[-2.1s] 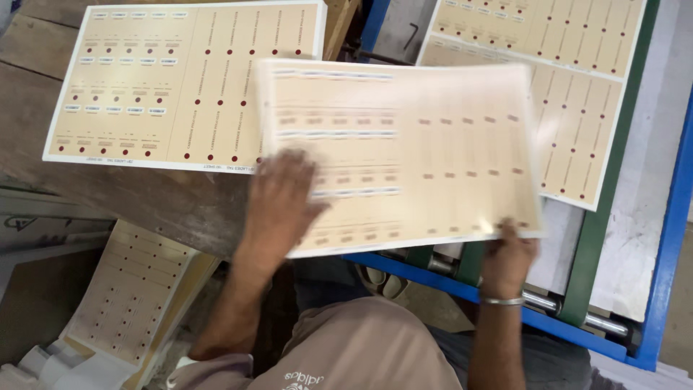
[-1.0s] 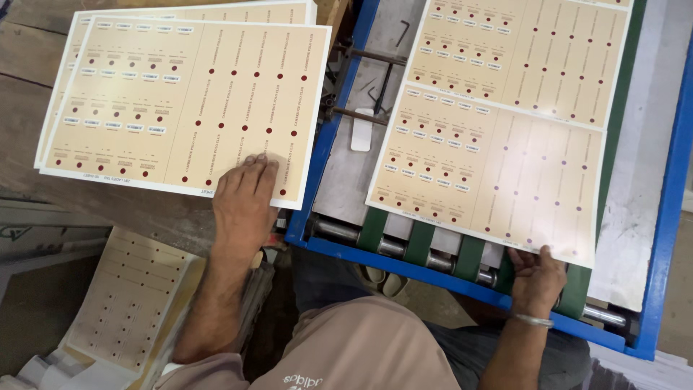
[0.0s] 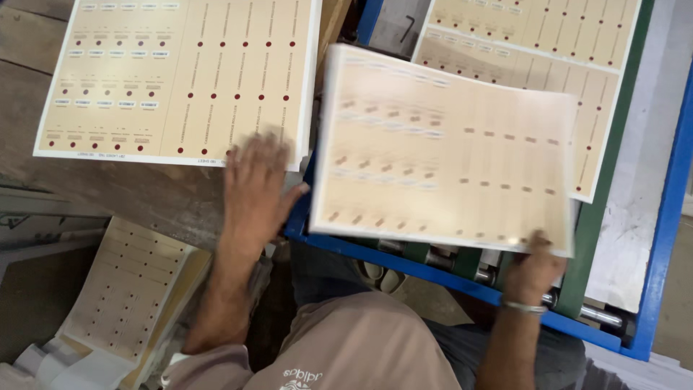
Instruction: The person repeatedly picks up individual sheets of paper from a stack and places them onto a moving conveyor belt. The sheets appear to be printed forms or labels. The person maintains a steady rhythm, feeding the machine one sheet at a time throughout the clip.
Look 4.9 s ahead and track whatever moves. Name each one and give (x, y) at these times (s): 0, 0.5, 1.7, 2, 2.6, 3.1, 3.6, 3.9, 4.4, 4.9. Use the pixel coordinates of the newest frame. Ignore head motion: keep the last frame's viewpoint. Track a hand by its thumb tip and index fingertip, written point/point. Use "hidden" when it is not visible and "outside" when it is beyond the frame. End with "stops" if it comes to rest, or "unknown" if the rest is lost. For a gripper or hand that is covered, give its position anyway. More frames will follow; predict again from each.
printed beige label sheet: (446, 157) (486, 202) (534, 33) (534, 33) (534, 33) (534, 33) (534, 33) (534, 33) hidden hidden
printed beige label sheet: (179, 74) (195, 84) (227, 94) (349, 136) (507, 188) (493, 168) (512, 131) stops
printed beige label sheet: hidden hidden hidden (179, 90) (191, 90) (191, 98) (210, 74) (307, 119) (513, 169) (495, 183)
printed beige label sheet: hidden hidden hidden hidden hidden hidden hidden (153, 66) (191, 71) (199, 92)
left hand: (305, 189)/(287, 149) (269, 179)/(272, 149) (259, 172)/(265, 140) (387, 245)/(387, 206) (270, 178)/(278, 151) (267, 175)/(270, 152) (274, 169)/(282, 134) (398, 229)/(397, 182) (284, 160)/(278, 128) (278, 165)/(284, 151)
right hand: (535, 231)/(540, 226) (560, 280)/(569, 275) (460, 226)/(456, 207) (402, 228)/(399, 209) (558, 258)/(570, 252) (552, 234)/(553, 225) (504, 227)/(503, 215) (417, 209)/(413, 191) (585, 242)/(596, 243) (565, 266)/(574, 268)

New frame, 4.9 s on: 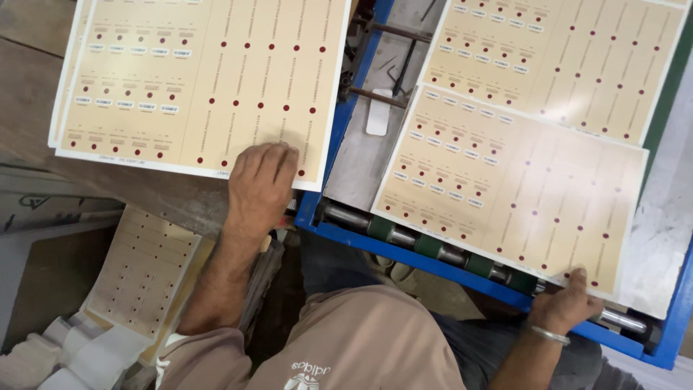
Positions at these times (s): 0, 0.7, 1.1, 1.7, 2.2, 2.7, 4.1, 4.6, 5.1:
printed beige label sheet: (514, 186) (542, 137) (542, 137) (542, 137) (542, 137) (542, 137) hidden hidden hidden
printed beige label sheet: (206, 85) (202, 82) (337, 138) (528, 186) (522, 181) (581, 28) stops
printed beige label sheet: hidden hidden (189, 67) (195, 69) (200, 85) (198, 80) (514, 187) (571, 45) (571, 45)
printed beige label sheet: hidden hidden hidden hidden hidden hidden (191, 75) (193, 79) (318, 124)
left hand: (286, 163)/(293, 149) (269, 174)/(279, 144) (405, 246)/(408, 200) (278, 164)/(284, 142) (271, 168)/(279, 144) (258, 171)/(267, 141) (268, 161)/(277, 137) (267, 178)/(276, 144) (400, 237)/(412, 201)
right hand: (581, 271)/(591, 273) (534, 244)/(532, 233) (435, 219)/(434, 203) (589, 267)/(608, 270) (586, 255)/(595, 250) (553, 248)/(550, 240) (578, 264)/(584, 258) (560, 254)/(553, 246) (420, 233)/(414, 208)

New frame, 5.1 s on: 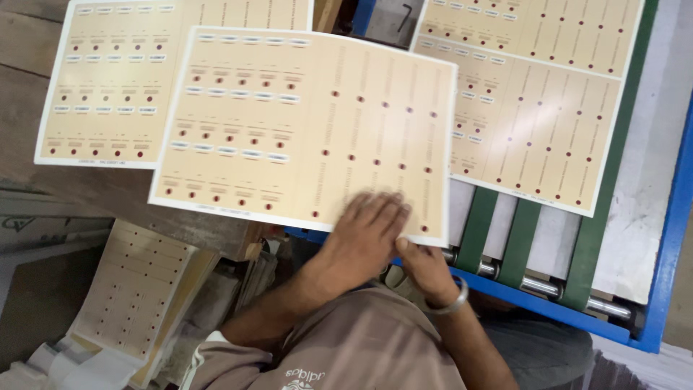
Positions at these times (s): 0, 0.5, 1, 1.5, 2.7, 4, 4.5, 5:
printed beige label sheet: (303, 132) (500, 166) (493, 188) (496, 155) (496, 155) (496, 155) hidden hidden
printed beige label sheet: (168, 78) (168, 78) (183, 92) (184, 99) (504, 181) (517, 70) stops
printed beige label sheet: hidden hidden hidden hidden (169, 74) (241, 111) (431, 148) (489, 187)
printed beige label sheet: hidden hidden hidden hidden hidden (110, 67) (110, 67) (178, 84)
left hand: (388, 238)/(397, 202) (283, 170)/(279, 138) (262, 176)/(270, 149) (260, 189)/(269, 155) (274, 169)/(272, 143) (318, 202)/(330, 170) (308, 188)/(295, 153) (259, 174)/(266, 146)
right hand: (408, 232)/(402, 209) (572, 240)/(585, 235) (565, 261)/(577, 264) (540, 240)/(535, 230) (579, 261)/(589, 258) (435, 229)/(429, 207) (529, 218)/(542, 210) (565, 265)/(574, 266)

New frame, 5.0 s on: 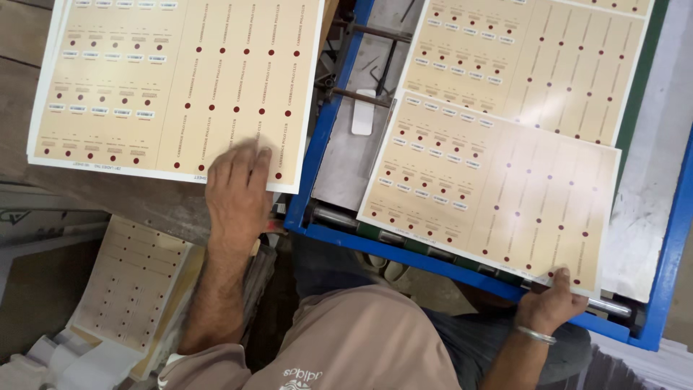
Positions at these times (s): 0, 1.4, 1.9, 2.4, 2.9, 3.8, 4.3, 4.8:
printed beige label sheet: (491, 190) (517, 55) (517, 55) (517, 55) (517, 55) hidden hidden hidden
printed beige label sheet: (177, 87) (360, 147) (504, 177) (492, 171) (511, 56) stops
printed beige label sheet: hidden (178, 73) (177, 81) (183, 97) (186, 82) (510, 177) (484, 178) (510, 41)
printed beige label sheet: hidden hidden hidden hidden hidden (174, 79) (179, 94) (176, 84)
left hand: (259, 177)/(267, 149) (363, 224)/(357, 183) (272, 166)/(279, 145) (258, 177)/(268, 153) (242, 175)/(252, 142) (273, 166)/(277, 144) (261, 177)/(264, 150) (234, 171)/(244, 142)
right hand: (565, 268)/(573, 269) (474, 218)/(474, 210) (579, 258)/(591, 250) (564, 243)/(569, 232) (478, 233)/(471, 221) (577, 253)/(589, 255) (561, 250)/(567, 243) (507, 241)/(498, 231)

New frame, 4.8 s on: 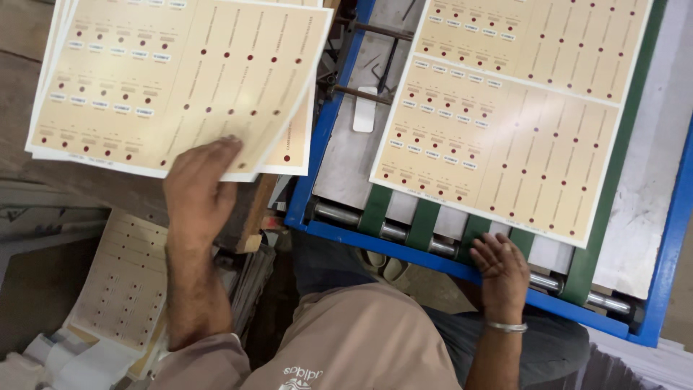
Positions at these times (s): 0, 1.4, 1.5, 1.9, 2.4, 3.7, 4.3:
printed beige label sheet: (179, 85) (489, 189) (488, 185) (491, 155) (519, 28) stops
printed beige label sheet: hidden (184, 86) (185, 86) (190, 96) (198, 88) (491, 171) (498, 138)
left hand: (236, 172)/(247, 142) (272, 174)/(273, 148) (271, 174)/(273, 147) (263, 187)/(266, 152) (254, 172)/(260, 140) (272, 165)/(268, 142) (263, 165)/(266, 137)
right hand: (508, 243)/(499, 232) (568, 268)/(575, 259) (571, 263)/(578, 255) (536, 238)/(527, 227) (453, 222)/(446, 206) (551, 241)/(560, 232) (532, 221)/(521, 212)

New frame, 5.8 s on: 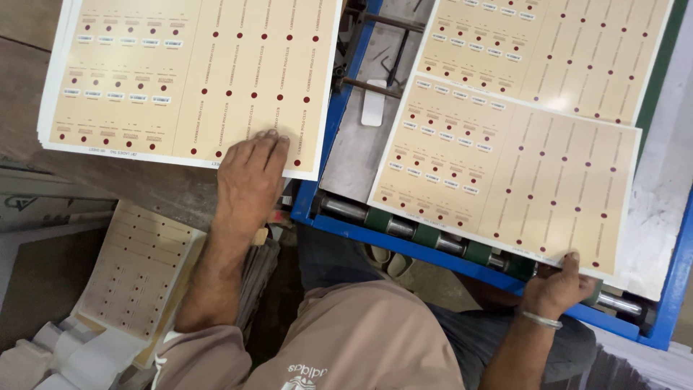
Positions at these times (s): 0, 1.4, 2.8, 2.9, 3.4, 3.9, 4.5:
printed beige label sheet: (506, 175) (544, 42) (544, 42) (544, 42) hidden hidden hidden
printed beige label sheet: (195, 74) (504, 148) (546, 48) stops
printed beige label sheet: hidden (192, 67) (283, 111) (314, 122) (505, 170) (504, 192) (511, 148)
printed beige label sheet: hidden hidden (179, 57) (179, 57) (179, 57) (205, 67) (199, 70)
left hand: (281, 161)/(286, 136) (307, 176)/(300, 141) (364, 211)/(376, 176) (395, 234)/(403, 194) (299, 160)/(289, 125) (279, 157)/(285, 131) (268, 163)/(275, 128)
right hand: (574, 253)/(579, 246) (565, 229)/(579, 221) (429, 230)/(422, 204) (422, 226)/(421, 201) (580, 250)/(594, 246) (580, 271)/(592, 264) (498, 234)/(489, 226)

